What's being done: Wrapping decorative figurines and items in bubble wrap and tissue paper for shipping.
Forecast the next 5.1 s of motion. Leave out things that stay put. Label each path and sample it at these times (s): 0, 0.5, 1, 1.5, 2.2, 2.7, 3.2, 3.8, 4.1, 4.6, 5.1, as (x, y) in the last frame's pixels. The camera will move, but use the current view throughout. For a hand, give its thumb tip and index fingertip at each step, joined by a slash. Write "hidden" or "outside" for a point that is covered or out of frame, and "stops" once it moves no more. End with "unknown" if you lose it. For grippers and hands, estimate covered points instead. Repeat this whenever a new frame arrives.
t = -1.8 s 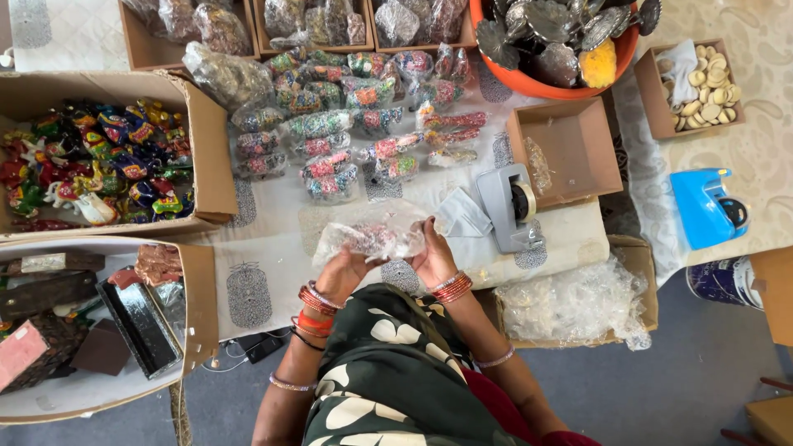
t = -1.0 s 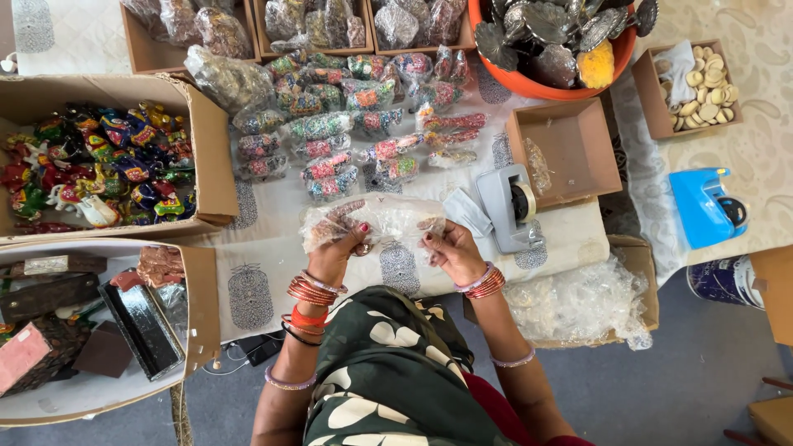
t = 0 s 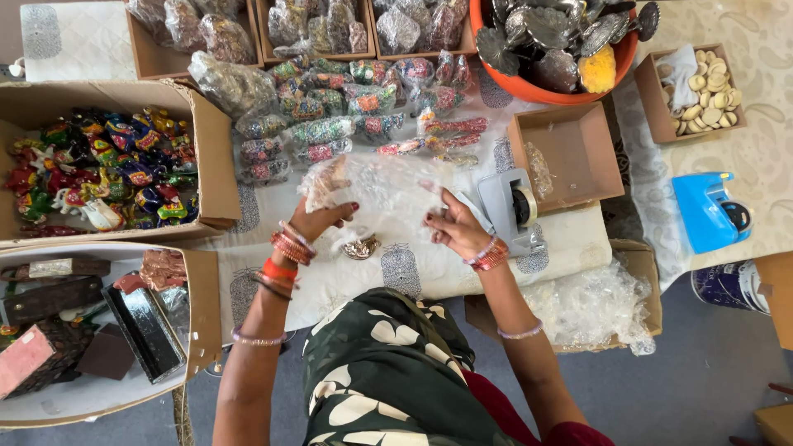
clear bubble wrap sheet: (378, 196) (358, 215) (354, 235) (352, 229) (363, 227) (367, 223) (377, 228) (372, 221) (377, 217) (392, 206) (388, 201)
dark metallic figurine with oval base: (361, 247) (361, 247) (361, 247) (361, 247) (363, 236) (368, 233) (373, 219) (366, 253) (377, 253) (391, 243) (385, 234)
left hand: (355, 208)/(350, 183) (345, 276)/(334, 229) (333, 281)/(332, 274) (299, 286)/(270, 284) (364, 258)/(345, 213) (372, 257)/(352, 209) (378, 236)/(359, 199) (343, 225)/(364, 220) (351, 220)/(382, 211) (356, 221)/(397, 210) (384, 242)/(389, 212)
right hand: (429, 221)/(429, 186) (413, 279)/(406, 247) (386, 294)/(385, 281) (407, 271)/(422, 250) (372, 262)/(375, 220) (373, 253)/(377, 214) (396, 246)/(404, 198) (405, 282)/(444, 218) (433, 260)/(434, 253) (404, 269)/(409, 249) (420, 270)/(419, 239)

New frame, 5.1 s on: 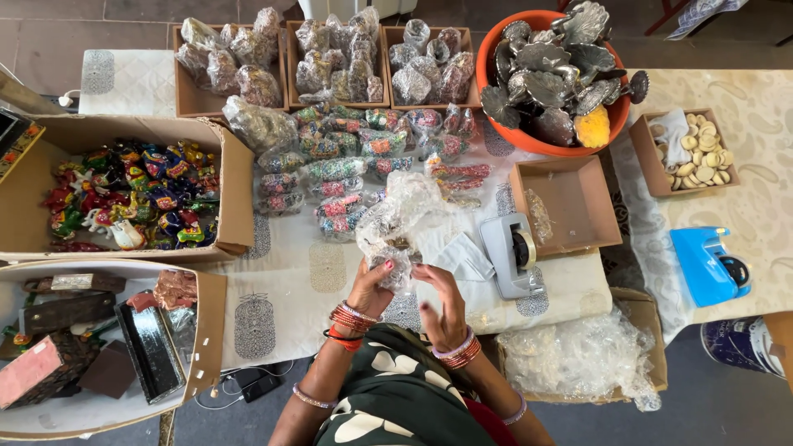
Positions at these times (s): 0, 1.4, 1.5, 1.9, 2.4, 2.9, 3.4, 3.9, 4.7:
clear bubble wrap sheet: (396, 229) (388, 227) (382, 225) (372, 244) (378, 249) (385, 247) (395, 250) (387, 248) (398, 252)
dark metallic figurine with oval base: (393, 258) (381, 243) (378, 240) (371, 250) (378, 252) (384, 252) (395, 256) (383, 256) (395, 258)
left hand: (391, 265)/(397, 240) (380, 278)/(375, 241) (378, 275)/(369, 240) (370, 270)/(373, 240) (362, 290)/(377, 245) (395, 293)/(381, 244) (412, 291)/(357, 224) (376, 289)/(383, 242) (383, 285)/(399, 251)
right hand: (423, 290)/(423, 261) (413, 258)/(429, 225) (407, 268)/(422, 240) (400, 284)/(400, 272) (399, 278)/(410, 279) (400, 280)/(414, 283) (414, 278)/(423, 259) (432, 254)/(455, 219) (437, 253)/(433, 244)

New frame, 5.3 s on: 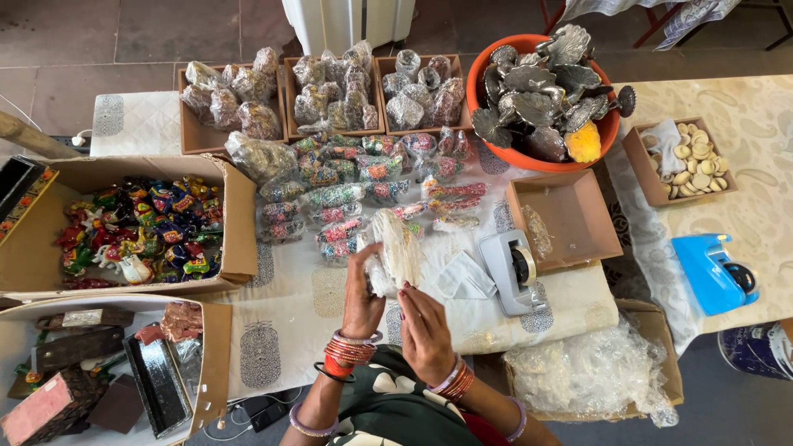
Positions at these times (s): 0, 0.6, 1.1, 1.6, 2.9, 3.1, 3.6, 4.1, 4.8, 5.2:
clear bubble wrap sheet: (390, 253) (376, 255) (380, 264) (385, 268) (380, 268) (380, 270) (387, 265) (391, 261) (396, 268) (396, 264)
dark metallic figurine with oval base: (388, 260) (376, 262) (380, 270) (385, 275) (379, 274) (379, 276) (386, 271) (391, 270) stops
left hand: (384, 285)/(378, 247) (371, 297)/(380, 251) (381, 303)/(381, 253) (398, 300)/(380, 256) (373, 276)/(372, 247) (376, 278)/(374, 248) (390, 288)/(379, 256) (413, 310)/(380, 246) (405, 299)/(388, 256) (406, 299)/(394, 264)
right hand: (403, 313)/(401, 290) (393, 292)/(395, 265) (398, 286)/(388, 271) (386, 296)/(407, 277) (402, 307)/(398, 297) (399, 306)/(389, 299) (401, 288)/(418, 267) (406, 271)/(421, 267) (405, 276)/(419, 261) (404, 286)/(428, 281)

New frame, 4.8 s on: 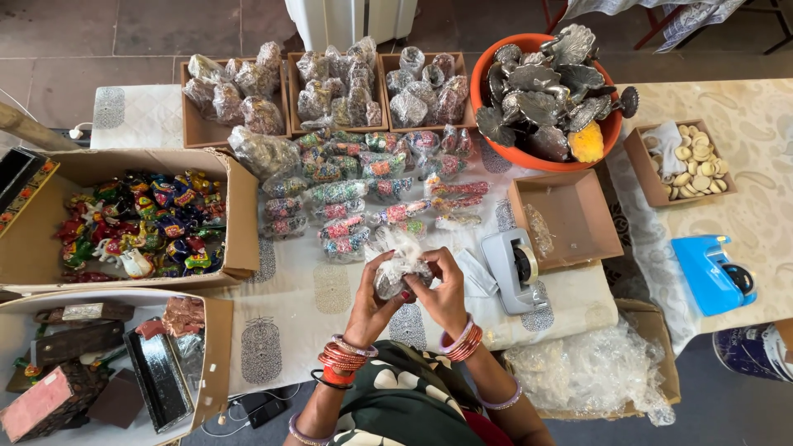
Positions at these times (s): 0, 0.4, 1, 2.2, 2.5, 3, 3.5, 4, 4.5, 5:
clear bubble wrap sheet: (399, 265) (400, 262) (403, 263) (387, 248) (391, 252) (395, 256) (391, 261) (407, 265) (402, 262) (389, 254)
dark metallic figurine with oval base: (396, 273) (398, 268) (401, 269) (385, 256) (390, 260) (394, 263) (390, 267) (402, 265) (398, 263) (388, 258)
left hand: (408, 296)/(392, 253) (409, 297)/(398, 261) (413, 294)/(409, 270) (388, 277)/(385, 252) (383, 284)/(381, 254) (380, 290)/(382, 258) (391, 296)/(378, 270) (383, 309)/(413, 285) (390, 309)/(411, 279) (398, 295)/(396, 272)
right hand: (408, 273)/(422, 258) (407, 283)/(431, 279) (406, 288)/(425, 273) (414, 282)/(404, 276) (402, 305)/(395, 295) (391, 312)/(386, 284) (453, 305)/(463, 277) (435, 286)/(442, 258) (429, 319)/(441, 285) (405, 309)/(414, 279)

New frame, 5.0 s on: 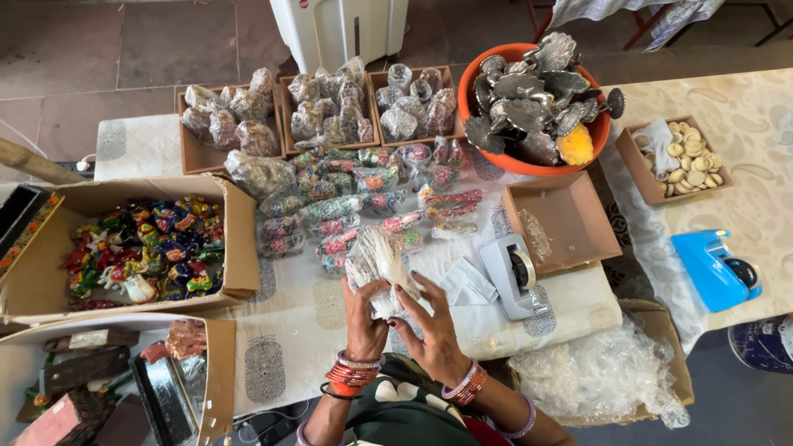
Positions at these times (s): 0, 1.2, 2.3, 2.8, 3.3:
clear bubble wrap sheet: (377, 266) (407, 288) (438, 293) (418, 276) (388, 279)
dark metallic figurine with oval base: (375, 270) (407, 288) (436, 295) (419, 279) (389, 281)
left hand: (390, 307)/(384, 284) (423, 312)/(408, 267) (441, 318)/(421, 272) (436, 303)/(425, 283) (400, 299)/(393, 285)
right hand: (394, 320)/(399, 289) (410, 295)/(401, 293) (440, 309)/(433, 293) (451, 299)/(445, 297) (414, 301)/(402, 286)

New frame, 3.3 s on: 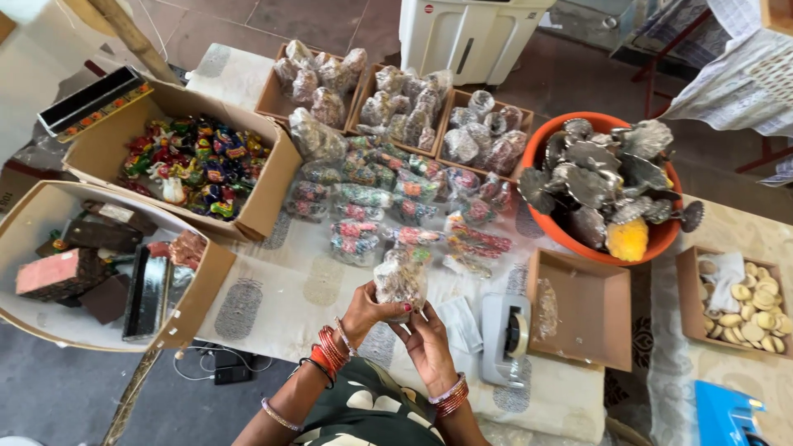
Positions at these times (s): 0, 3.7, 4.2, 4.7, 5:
clear bubble wrap sheet: (401, 280) (315, 103) stops
dark metallic figurine with oval base: (401, 282) (315, 103) stops
left hand: (404, 304)/(403, 288) (289, 110)/(289, 99) (230, 195)/(230, 186) (152, 242)/(145, 232) (214, 268)/(201, 251)

